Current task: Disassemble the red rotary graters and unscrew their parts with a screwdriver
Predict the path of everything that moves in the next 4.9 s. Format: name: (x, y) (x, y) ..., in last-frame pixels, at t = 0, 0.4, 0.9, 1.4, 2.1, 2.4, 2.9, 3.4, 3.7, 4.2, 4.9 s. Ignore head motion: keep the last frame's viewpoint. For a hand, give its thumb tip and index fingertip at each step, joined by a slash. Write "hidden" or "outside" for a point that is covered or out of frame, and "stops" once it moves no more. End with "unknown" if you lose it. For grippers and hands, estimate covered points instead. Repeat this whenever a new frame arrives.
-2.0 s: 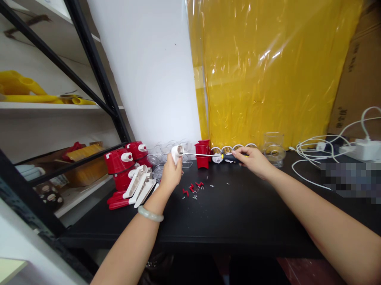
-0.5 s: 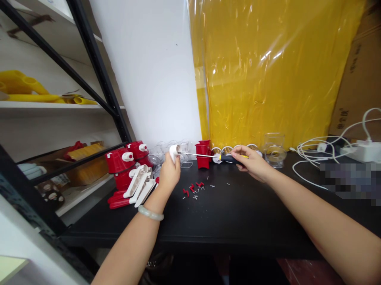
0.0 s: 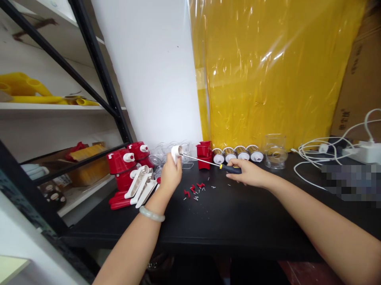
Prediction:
black and yellow screwdriver: (217, 165) (216, 167) (217, 169) (223, 157) (200, 150) (200, 151) (201, 152) (202, 172) (218, 153) (246, 174) (250, 180)
white crank handle: (176, 154) (176, 155) (177, 154) (182, 155) (194, 160) (196, 162) (196, 161) (185, 159) (182, 158) (186, 157) (194, 163)
left hand: (180, 158)/(176, 157) (180, 158)/(176, 157) (181, 158)/(177, 158) (186, 161)/(183, 159) (196, 166)/(194, 163) (198, 167)/(195, 166) (199, 168)/(195, 165) (189, 164)/(184, 159) (186, 158)/(184, 161) (185, 158)/(189, 160) (195, 171)/(194, 160)
right hand: (225, 177)/(228, 173) (226, 175)/(227, 171) (223, 178)/(227, 176) (221, 169)/(226, 169) (201, 162)/(201, 163) (201, 164)/(200, 164) (203, 164)/(201, 165) (207, 180)/(210, 182) (222, 158)/(227, 165) (251, 177)/(253, 175) (194, 162)/(196, 167)

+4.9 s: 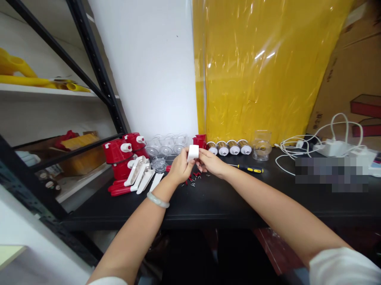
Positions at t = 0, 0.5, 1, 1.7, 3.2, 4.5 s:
white crank handle: (193, 154) (201, 159) (179, 148) (158, 156) (178, 156) (196, 159)
flat white handle cover: hidden hidden (212, 159) (156, 183) (152, 183) (152, 183)
left hand: (194, 160)/(192, 152) (202, 167)/(200, 155) (184, 154)/(182, 145) (161, 170)/(159, 158) (182, 171)/(177, 158) (199, 166)/(198, 162)
right hand: (193, 153)/(194, 157) (205, 158)/(204, 161) (224, 154)/(225, 160) (168, 157)/(169, 164) (189, 158)/(185, 156) (199, 162)/(199, 160)

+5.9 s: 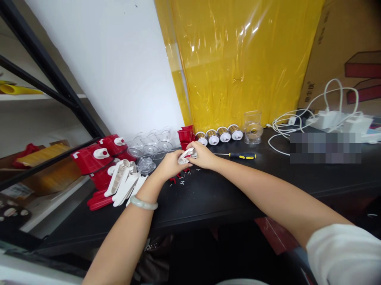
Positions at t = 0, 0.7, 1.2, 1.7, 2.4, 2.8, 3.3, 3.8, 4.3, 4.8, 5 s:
white crank handle: (186, 156) (187, 157) (188, 155) (123, 162) (124, 171) (124, 171) (125, 173) (115, 179) stops
clear plastic grater housing: (253, 127) (253, 127) (253, 127) (253, 127) (253, 127) (253, 127) (253, 127) (253, 127) (253, 127) (253, 120) (245, 116)
left hand: (191, 165)/(188, 157) (193, 169)/(188, 156) (191, 163)/(189, 158) (127, 168)/(118, 171) (129, 177)/(118, 176) (128, 175)/(114, 167) (127, 173)/(114, 165) (174, 148)/(170, 139) (172, 152)/(172, 149) stops
right hand: (189, 158)/(187, 150) (188, 159)/(185, 153) (190, 154)/(188, 149) (185, 150)/(186, 143) (186, 154)/(185, 147) (186, 156)/(185, 148) (186, 156)/(184, 150) (196, 128)/(196, 121) (243, 119)/(255, 109) (248, 105)/(259, 106) (250, 96)/(253, 105)

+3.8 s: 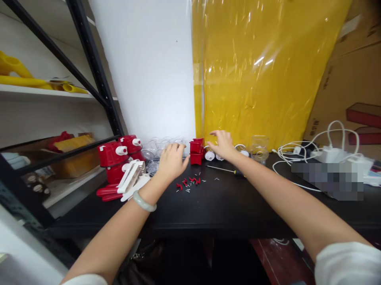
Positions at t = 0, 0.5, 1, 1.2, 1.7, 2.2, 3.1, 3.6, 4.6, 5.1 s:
black and yellow screwdriver: (232, 171) (232, 171) (232, 171) (232, 171) (232, 171) (232, 171) (221, 141) (206, 135) (216, 147) (217, 162)
clear plastic grater housing: (260, 149) (260, 149) (261, 144) (255, 140) (204, 165) (185, 160) (175, 151) (186, 148) (171, 143) (169, 143)
left hand: (188, 157)/(186, 149) (185, 161)/(185, 158) (184, 160)/(184, 158) (185, 160)/(184, 156) (181, 153)/(193, 153) (176, 150)/(190, 154) (181, 155)/(164, 143) (184, 154)/(176, 147) (163, 146)/(177, 145) (164, 147)/(172, 145)
right hand: (209, 143)/(210, 136) (251, 141)/(263, 134) (258, 130)/(267, 132) (260, 122)/(262, 131) (201, 139)/(198, 155) (212, 155)/(217, 156) (213, 156)/(214, 152) (196, 156)/(204, 138) (220, 155)/(218, 150) (222, 166)/(224, 163)

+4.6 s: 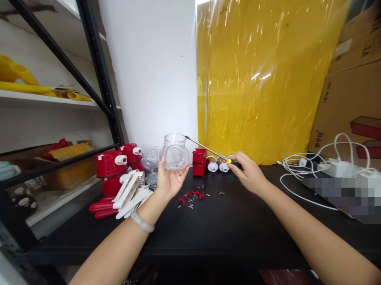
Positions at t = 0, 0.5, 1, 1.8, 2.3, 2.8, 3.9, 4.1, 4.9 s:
black and yellow screwdriver: (221, 157) (223, 173) (222, 171) (221, 170) (219, 166) (219, 167) (220, 174) stops
left hand: (167, 156)/(180, 154) (167, 156)/(175, 154) (168, 157)/(178, 156) (174, 157)/(181, 156) (173, 157)/(177, 156) (173, 157)/(172, 156) (176, 160)/(172, 161) (175, 160)/(169, 162) (177, 161)/(172, 161)
right hand: (227, 166)/(225, 160) (229, 178)/(230, 174) (230, 178)/(231, 172) (244, 161)/(243, 170) (240, 166)/(240, 161) (241, 164)/(241, 160) (240, 164)/(237, 172) (236, 169)/(239, 164) (243, 159)/(238, 170)

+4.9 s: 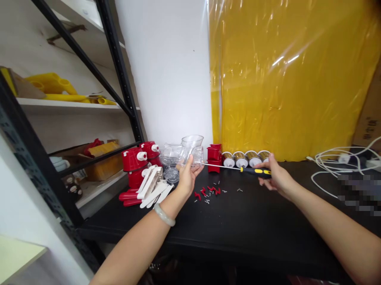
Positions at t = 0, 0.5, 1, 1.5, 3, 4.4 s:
right hand: (265, 155)/(258, 166) (265, 154)/(260, 162) (266, 156)/(263, 159) (264, 157)/(265, 158) (266, 153)/(264, 160) (267, 154)/(259, 166)

